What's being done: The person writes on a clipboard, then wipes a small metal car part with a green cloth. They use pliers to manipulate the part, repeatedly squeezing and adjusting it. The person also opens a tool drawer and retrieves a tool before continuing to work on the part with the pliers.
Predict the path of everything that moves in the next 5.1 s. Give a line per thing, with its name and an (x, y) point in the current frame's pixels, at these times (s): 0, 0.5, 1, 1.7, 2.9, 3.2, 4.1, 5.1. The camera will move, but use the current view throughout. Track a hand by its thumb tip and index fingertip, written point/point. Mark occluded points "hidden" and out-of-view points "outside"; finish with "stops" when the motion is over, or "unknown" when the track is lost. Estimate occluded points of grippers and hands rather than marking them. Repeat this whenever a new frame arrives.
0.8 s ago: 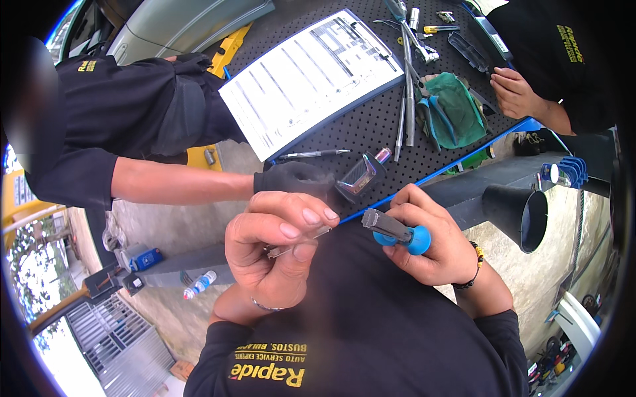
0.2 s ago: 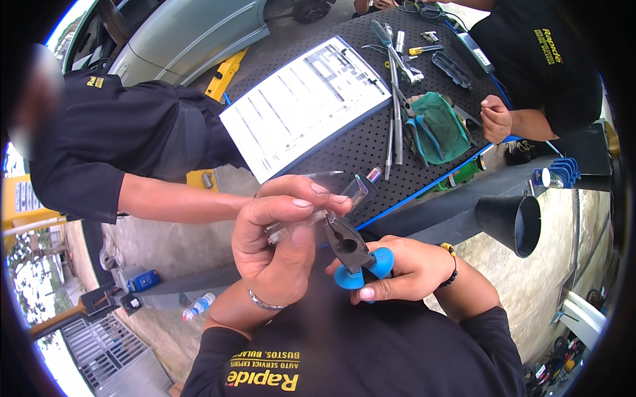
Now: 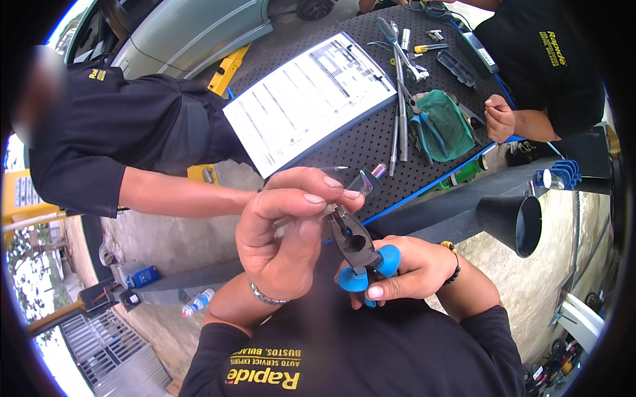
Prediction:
blue-handled pliers: (364, 258) (363, 268) (370, 269) (395, 287) (400, 156) (390, 163) (410, 161) (275, 253)
small metal brake clip: (306, 219) (305, 231) (349, 231) (403, 284) (300, 195) (291, 208) (306, 190) (193, 253)
left hand: (305, 223)/(314, 201) (304, 238)/(307, 218) (337, 246)/(337, 229) (386, 303)/(390, 279) (308, 198)/(301, 174) (304, 226)/(277, 180) (314, 209)/(291, 176) (193, 253)/(181, 242)
right hand: (367, 298)/(345, 284) (364, 309)/(353, 300) (362, 308)/(350, 290) (371, 323)/(368, 302) (412, 188)/(418, 164) (399, 193)/(405, 187) (415, 189)/(425, 186) (295, 272)/(289, 267)

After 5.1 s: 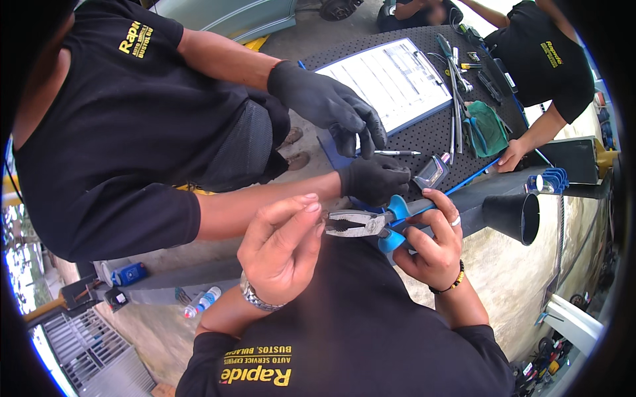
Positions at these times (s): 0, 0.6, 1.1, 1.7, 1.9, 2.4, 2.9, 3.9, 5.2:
blue-handled pliers: (388, 223) (347, 275) (286, 264) (167, 247) (174, 229) (193, 170) (223, 129) (248, 95) hidden
small metal brake clip: (324, 220) (273, 269) (222, 271) (131, 244) (134, 219) (149, 150) (178, 78) (211, 58) (191, 57)
left hand: (313, 223)/(317, 203) (272, 276)/(270, 262) (228, 275)/(217, 267) (137, 247)/(130, 242) (139, 225)/(134, 219) (152, 160)/(149, 150) (176, 88)/(176, 75) (209, 63)/(209, 53) (192, 58)/(194, 52)
right hand: (406, 241)/(411, 234) (363, 298)/(364, 292) (302, 285)/(305, 275) (180, 268)/(187, 256) (185, 252)/(192, 241) (204, 194)/(214, 185) (215, 148)/(224, 137) (245, 109)/(254, 102) (279, 5)/(279, 1)

